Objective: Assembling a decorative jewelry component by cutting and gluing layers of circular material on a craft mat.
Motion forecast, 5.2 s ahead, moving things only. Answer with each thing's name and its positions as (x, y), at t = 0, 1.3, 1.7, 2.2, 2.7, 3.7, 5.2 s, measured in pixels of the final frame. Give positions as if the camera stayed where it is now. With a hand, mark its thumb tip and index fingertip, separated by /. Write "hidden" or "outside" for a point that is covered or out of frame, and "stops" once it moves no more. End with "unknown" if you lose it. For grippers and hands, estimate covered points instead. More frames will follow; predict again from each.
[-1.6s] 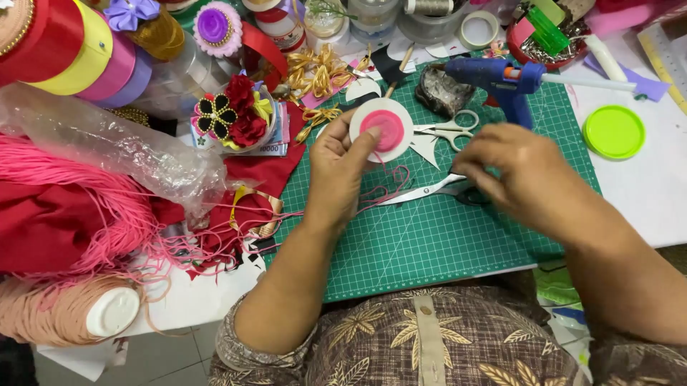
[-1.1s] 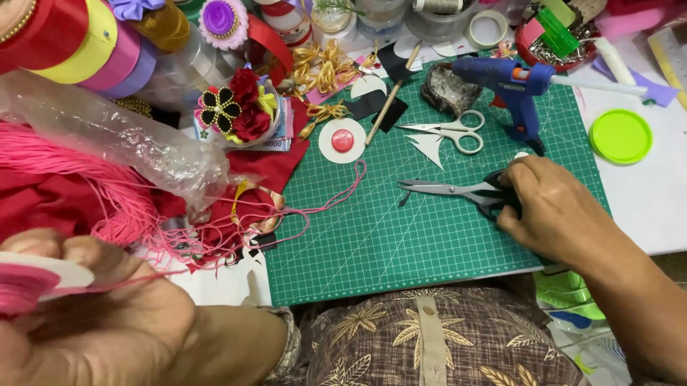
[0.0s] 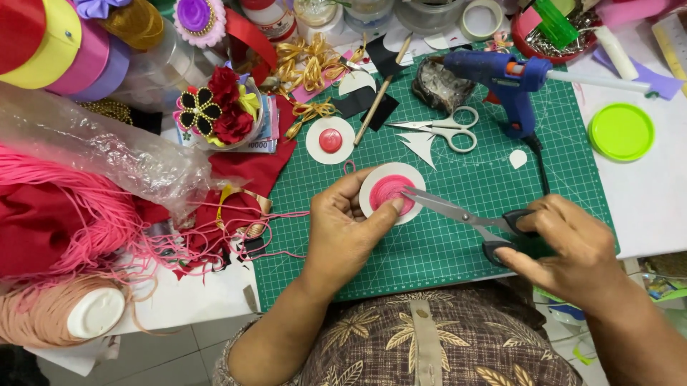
white disc with pink coiled center: (392, 194) (356, 175) (394, 191) (406, 188) (399, 197) (402, 199) (395, 194)
large black-handled scissors: (468, 219) (435, 203) stops
small white-handled scissors: (441, 128) (443, 142) (440, 207) (441, 208) (471, 215) (464, 213) (463, 204)
left hand: (405, 203)/(398, 172) (357, 178)/(354, 155) (392, 200)/(381, 175) (410, 193)/(399, 172) (409, 206)/(397, 174) (413, 207)/(405, 175) (409, 199)/(403, 171)
right hand: (495, 249)/(527, 231) (463, 165)/(474, 159) (453, 221)/(455, 202) (440, 206)/(452, 207) (478, 237)/(519, 224) (486, 233)/(519, 226) (487, 217)/(519, 218)

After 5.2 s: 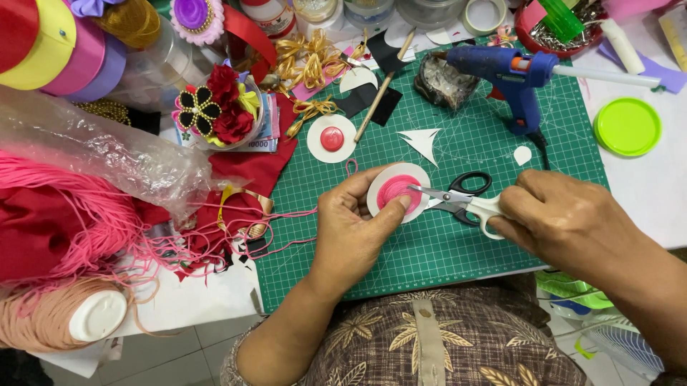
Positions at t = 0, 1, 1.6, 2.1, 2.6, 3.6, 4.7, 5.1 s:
white disc with pink coiled center: (399, 193) (399, 191) (396, 179) (402, 183) (403, 189) (365, 118) (395, 105) (402, 116)
small white-handled scissors: (468, 203) (467, 205) (468, 205) (466, 204) (468, 206) (431, 149) (434, 157) (434, 157)
left hand: (413, 198)/(407, 169) (412, 198)/(405, 167) (399, 193)/(391, 157) (407, 196)/(400, 160) (411, 203)/(404, 154) (332, 126)/(351, 105) (405, 120)/(368, 69) (412, 132)/(371, 74)
right hand: (492, 214)/(524, 215) (489, 225)/(514, 212) (490, 227)/(519, 213) (486, 223)/(515, 211) (495, 223)/(521, 209) (445, 161)/(460, 138) (416, 106)/(411, 108) (424, 102)/(418, 108)

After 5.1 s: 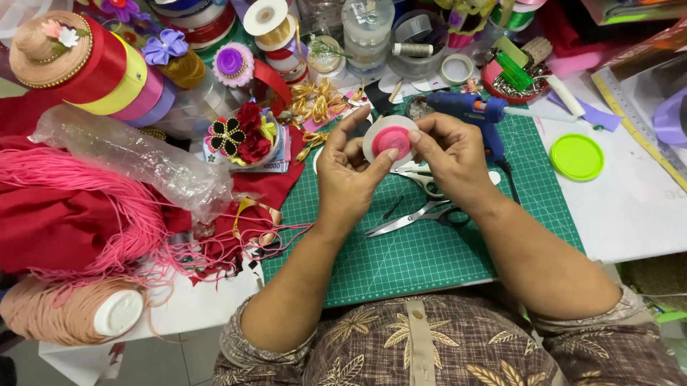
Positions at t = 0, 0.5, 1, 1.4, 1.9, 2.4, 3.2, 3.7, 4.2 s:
white disc with pink coiled center: (391, 142) (395, 146) (352, 117) (311, 99) (349, 105) (77, 113) (388, 120) (357, 115) (351, 116)
blue hot glue gun: (473, 113) (473, 113) (473, 113) (473, 113) (473, 113) (473, 113) (473, 113) (503, 103) (450, 164)
pink cord strand: (295, 226) (295, 226) (378, 203) (391, 177) (390, 204) (350, 178) (419, 214) (408, 209) (401, 205)
left hand: (399, 153)/(367, 110) (401, 157)/(375, 115) (352, 123)/(340, 112) (309, 111)/(301, 102) (343, 122)/(331, 97) (55, 147)/(57, 81) (380, 135)/(374, 119) (354, 129)/(345, 120) (351, 131)/(337, 120)
right hand: (407, 131)/(403, 136) (415, 125)/(404, 127) (385, 160)/(384, 140) (417, 192)/(398, 177) (426, 202)/(426, 134) (580, 212)/(549, 222) (484, 171)/(502, 125) (487, 125)/(481, 122) (443, 177)/(451, 163)

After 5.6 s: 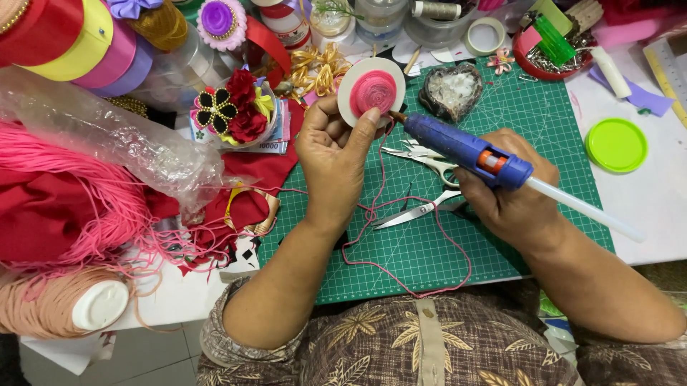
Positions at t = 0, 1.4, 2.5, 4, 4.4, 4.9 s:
white disc with pink coiled center: (372, 92) (374, 94) (375, 94) (385, 101) (390, 104) (395, 108)
blue hot glue gun: (470, 152) (468, 154) (476, 150) (489, 137) stops
left hand: (374, 115)/(357, 98) (375, 114)/(359, 102) (376, 114)/(362, 102) (387, 121)/(372, 109) (390, 124)/(377, 110) (398, 126)/(383, 112)
right hand: (460, 167)/(473, 157) (457, 172)/(471, 165) (467, 161)/(483, 157) (476, 151)/(498, 146) stops

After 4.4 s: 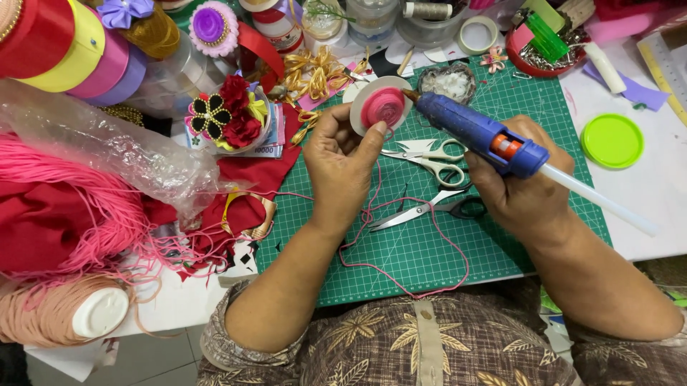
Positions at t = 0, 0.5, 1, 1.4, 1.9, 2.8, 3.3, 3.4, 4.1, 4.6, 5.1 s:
white disc with pink coiled center: (382, 106) (387, 110) (384, 107) (366, 99) (354, 92) (368, 97) (372, 102) (380, 106) (392, 116) (396, 120) (408, 109)
blue hot glue gun: (483, 135) (484, 135) (498, 133) (516, 86) (508, 87) (508, 94) stops
pink cord strand: (427, 202) (427, 202) (427, 202) (428, 203) (427, 203) (380, 179) (421, 193) stops
left hand: (383, 126)/(369, 112) (391, 128)/(376, 114) (385, 125)/(372, 112) (361, 112)/(355, 100) (352, 108)/(342, 89) (366, 113)/(349, 97) (369, 114)/(341, 79) (377, 118)/(351, 78) (387, 126)/(370, 77) (390, 131)/(378, 81) (404, 145)/(366, 85)
right hand: (471, 151)/(493, 145) (472, 151)/(494, 144) (484, 151)/(499, 145) (503, 105)/(505, 110) (497, 109)/(505, 113) (383, 164)/(397, 126) (424, 133)/(417, 126) (420, 136)/(421, 125) (426, 142)/(429, 125) (423, 141)/(423, 131) (430, 125)/(433, 132)

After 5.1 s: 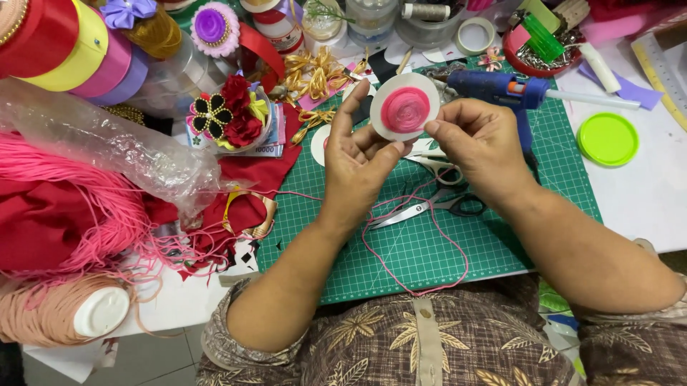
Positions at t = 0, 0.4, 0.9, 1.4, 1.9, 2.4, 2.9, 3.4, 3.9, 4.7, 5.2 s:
white disc with pink coiled center: (405, 107) (402, 107) (398, 107) (399, 108) (401, 110) (401, 113) (400, 114) (401, 115) (398, 115) stops
left hand: (401, 143)/(364, 84) (398, 138)/(353, 92) (394, 136)/(347, 90) (391, 136)/(344, 85) (409, 144)/(360, 93) (408, 144)/(356, 91) stops
right hand: (427, 123)/(430, 131) (423, 125)/(427, 135) (417, 131)/(422, 137) (418, 133)/(423, 138) (418, 133)/(428, 148) (415, 135)/(425, 148) (417, 130)/(422, 146) (417, 133)/(430, 152) (415, 137)/(423, 150) (415, 138)/(421, 149) (418, 133)/(425, 142)

